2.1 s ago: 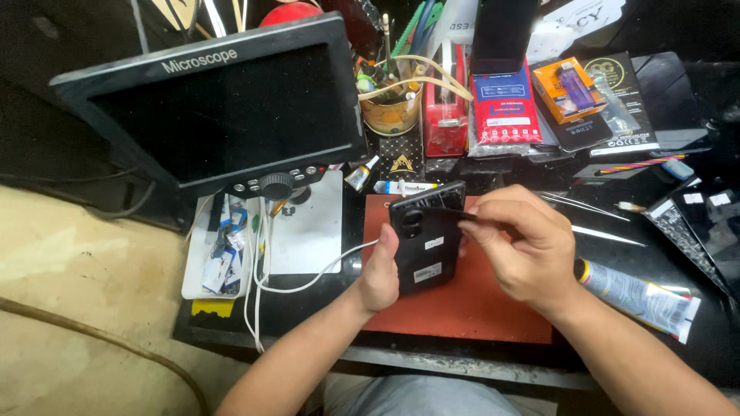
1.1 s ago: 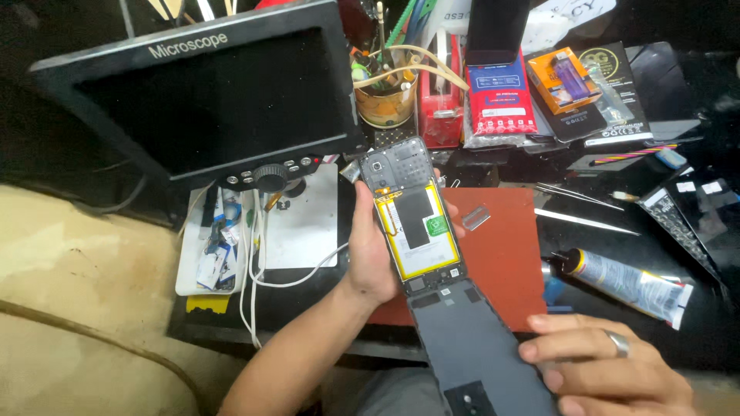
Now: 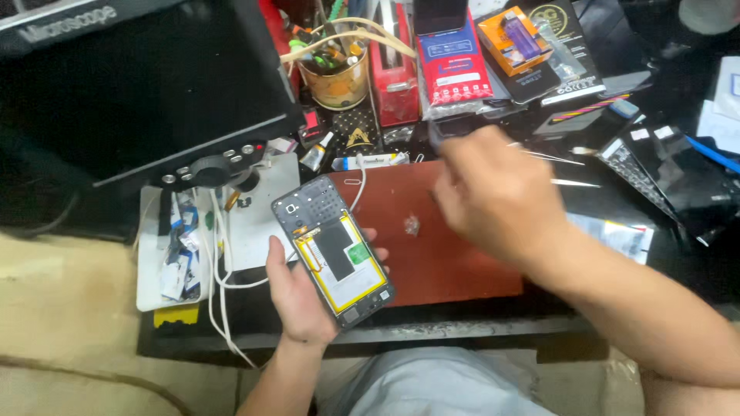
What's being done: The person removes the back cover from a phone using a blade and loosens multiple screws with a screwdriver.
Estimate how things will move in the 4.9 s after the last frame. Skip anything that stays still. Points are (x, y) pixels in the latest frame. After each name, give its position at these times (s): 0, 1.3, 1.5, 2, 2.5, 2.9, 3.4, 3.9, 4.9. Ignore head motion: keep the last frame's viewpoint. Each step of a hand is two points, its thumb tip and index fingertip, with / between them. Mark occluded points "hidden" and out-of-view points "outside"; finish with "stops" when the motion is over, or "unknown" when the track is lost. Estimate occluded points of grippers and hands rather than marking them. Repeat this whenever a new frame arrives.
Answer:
black smartphone body: (333, 251) (383, 153) (383, 153) (372, 149) (381, 147) (372, 145) (370, 147) (365, 148) (377, 149)
dark phone back cover: (449, 141) (442, 207) stops
precision screwdriver: hidden hidden (616, 85) (459, 212) (454, 209) (447, 204) (446, 204) (453, 205) (450, 193)
left hand: (275, 239)/(355, 222) (373, 177)/(369, 149) (380, 186)/(367, 150) (380, 193)/(357, 152) (384, 187)/(365, 151) (377, 187)/(358, 153) (376, 185)/(356, 152) (372, 186)/(352, 152) (382, 190)/(363, 154)
right hand: (455, 165)/(446, 154) (589, 141)/(596, 134) (608, 94)/(619, 84) (454, 215)/(444, 206) (457, 212)/(443, 195) (427, 226)/(425, 167) (430, 215)/(431, 171) (449, 213)/(448, 204) (454, 203)/(457, 195)

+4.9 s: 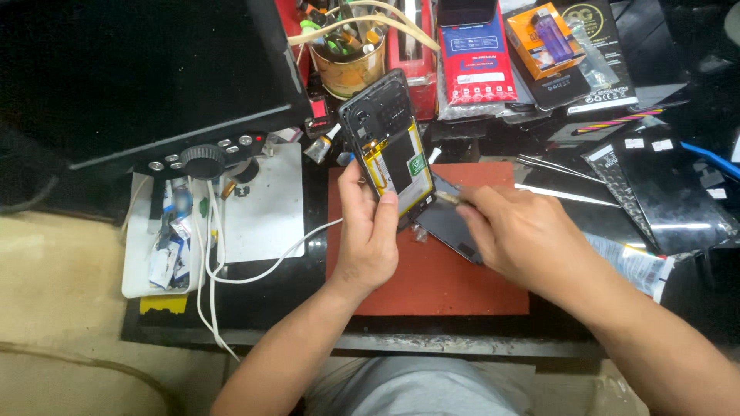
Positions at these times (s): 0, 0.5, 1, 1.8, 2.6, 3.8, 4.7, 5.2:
precision screwdriver: (462, 203) (465, 203) (473, 206) (475, 209) (479, 211) (463, 212) (485, 216) (474, 226)
left hand: (389, 194)/(372, 153) (387, 194)/(371, 156) (396, 195)/(379, 158) (395, 191)/(381, 154) (384, 191)/(369, 151) (391, 192)/(372, 151) (376, 188)/(362, 150) (378, 191)/(362, 151)
right hand: (466, 214)/(470, 205) (445, 216)/(464, 170) (459, 221)/(482, 187) (474, 220)/(471, 203) (472, 216)/(468, 204) (469, 223)/(463, 203) (473, 223)/(480, 209) (468, 229)/(465, 221)

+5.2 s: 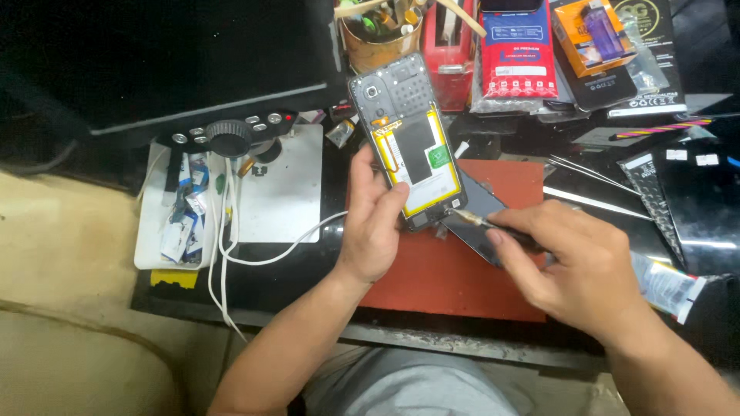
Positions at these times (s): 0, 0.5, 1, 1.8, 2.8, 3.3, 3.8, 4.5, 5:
precision screwdriver: (502, 230) (492, 228) (469, 220) (466, 217) (478, 232) (457, 228) (471, 235) (462, 231) (475, 235)
right hand: (495, 232)/(493, 224) (485, 231)/(486, 222) (484, 225)/(483, 211) (481, 224)/(483, 192) (471, 235)/(467, 223) (467, 230)/(480, 239) (447, 251)/(469, 197) (463, 237)/(458, 223) (468, 241)/(465, 229)

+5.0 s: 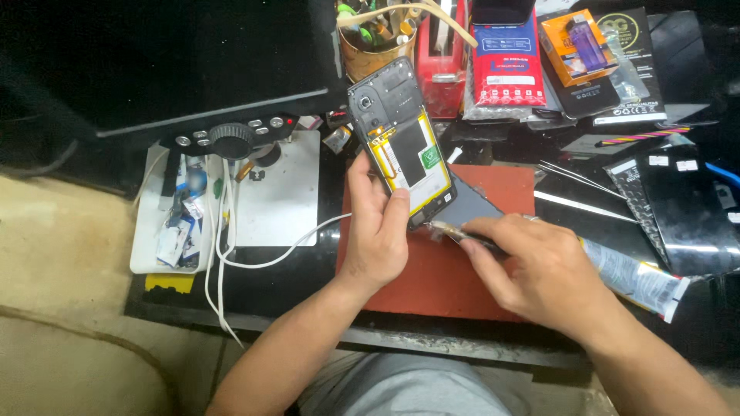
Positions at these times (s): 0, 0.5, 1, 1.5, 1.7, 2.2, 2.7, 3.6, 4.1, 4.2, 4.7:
black smartphone body: (402, 142) (403, 140) (406, 141) (416, 142) (416, 142) (413, 143) (414, 144) (409, 146) (412, 156) (409, 161) (410, 176)
precision screwdriver: (472, 238) (459, 244) (464, 240) (446, 236) (434, 231) (441, 234) (452, 239) (477, 243) (477, 242) (481, 241) (515, 208)
left hand: (402, 190)/(383, 146) (406, 191)/(387, 147) (408, 192)/(389, 146) (417, 198)/(397, 148) (415, 200)/(395, 151) (413, 196)/(395, 147) (413, 196)/(398, 148) (406, 189)/(391, 146) (389, 188)/(392, 145) (376, 179)/(391, 149) (370, 176)/(438, 148)
right hand: (465, 244)/(462, 232) (448, 249)/(448, 236) (455, 246)/(455, 233) (440, 263)/(454, 233) (471, 244)/(439, 239) (453, 247)/(455, 225) (444, 251)/(463, 233) (465, 246)/(464, 227) (464, 244)/(462, 220) (472, 244)/(466, 220) (514, 218)/(513, 192)

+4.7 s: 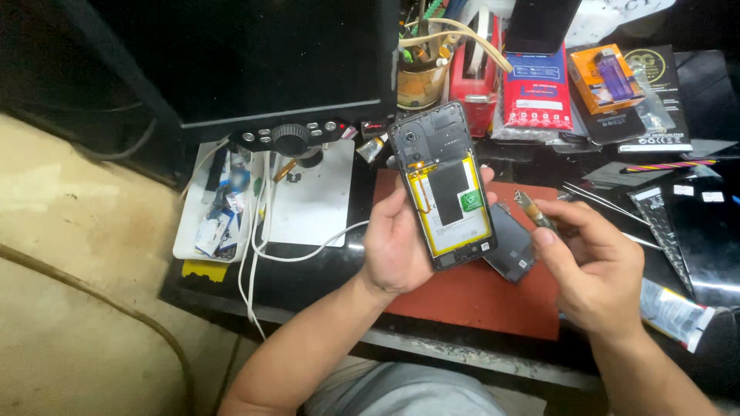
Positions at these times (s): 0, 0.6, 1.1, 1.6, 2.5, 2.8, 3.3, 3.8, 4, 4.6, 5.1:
black smartphone body: (443, 185) (442, 188) (444, 189) (328, 289) (236, 330) (249, 324) (278, 323) (335, 320) (340, 322) (376, 320) (360, 315)
precision screwdriver: (542, 220) (540, 219) (571, 221) (545, 236) (415, 256) (419, 255) (412, 264) (433, 279) stops
left hand: (406, 181)/(470, 161) (410, 195)/(472, 171) (407, 198)/(471, 170) (291, 311)/(363, 274) (196, 357)/(257, 299) (211, 348)/(274, 295) (237, 341)/(309, 301) (299, 333)/(337, 299) (308, 329)/(352, 300) (331, 307)/(383, 283) (313, 304)/(378, 280)
right hand: (539, 231)/(540, 206) (538, 231)/(534, 207) (570, 239)/(565, 206) (551, 244)/(536, 224) (414, 265)/(409, 240) (420, 264)/(415, 240) (405, 270)/(409, 253) (328, 352)/(331, 316) (333, 359)/(332, 318) (370, 281)/(350, 259) (345, 232)/(336, 222)

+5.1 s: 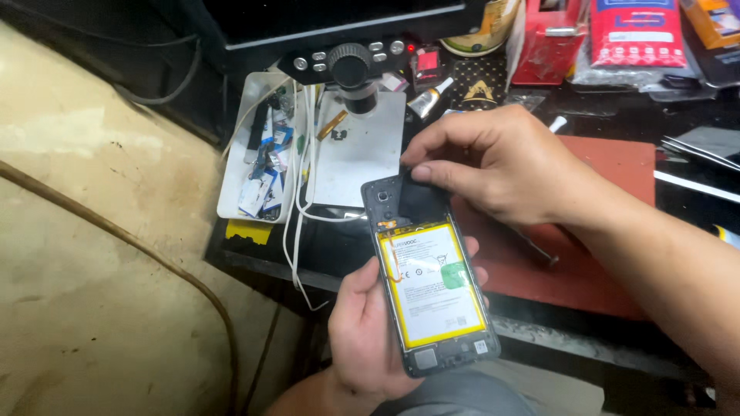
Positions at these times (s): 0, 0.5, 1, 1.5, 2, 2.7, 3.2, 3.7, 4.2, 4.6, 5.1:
black smartphone body: (430, 274) (408, 259) (406, 262) (421, 280) (429, 286) (423, 267) (436, 260) (411, 258) (405, 244) (429, 239) (442, 234)
precision screwdriver: (527, 240) (527, 240) (527, 240) (527, 240) (527, 240) (527, 240) (527, 240) (527, 240) (527, 240) (528, 223) (513, 212)
left hand: (376, 260)/(451, 236) (356, 249)/(420, 216) (347, 252)/(413, 215) (357, 265)/(420, 226) (362, 268)/(422, 231) (405, 291)/(406, 235) (452, 320)/(405, 272) (374, 264)/(392, 234) (360, 237)/(435, 217) (394, 243)/(425, 213) (411, 239)/(433, 197)
right hand: (417, 175)/(406, 164) (394, 156)/(392, 143) (390, 159)/(391, 147) (396, 171)/(397, 160) (399, 176)/(400, 165) (451, 174)/(452, 152) (515, 191)/(515, 161) (497, 217)/(499, 173) (526, 227)/(514, 203) (533, 227)/(517, 216) (522, 222)/(500, 208)

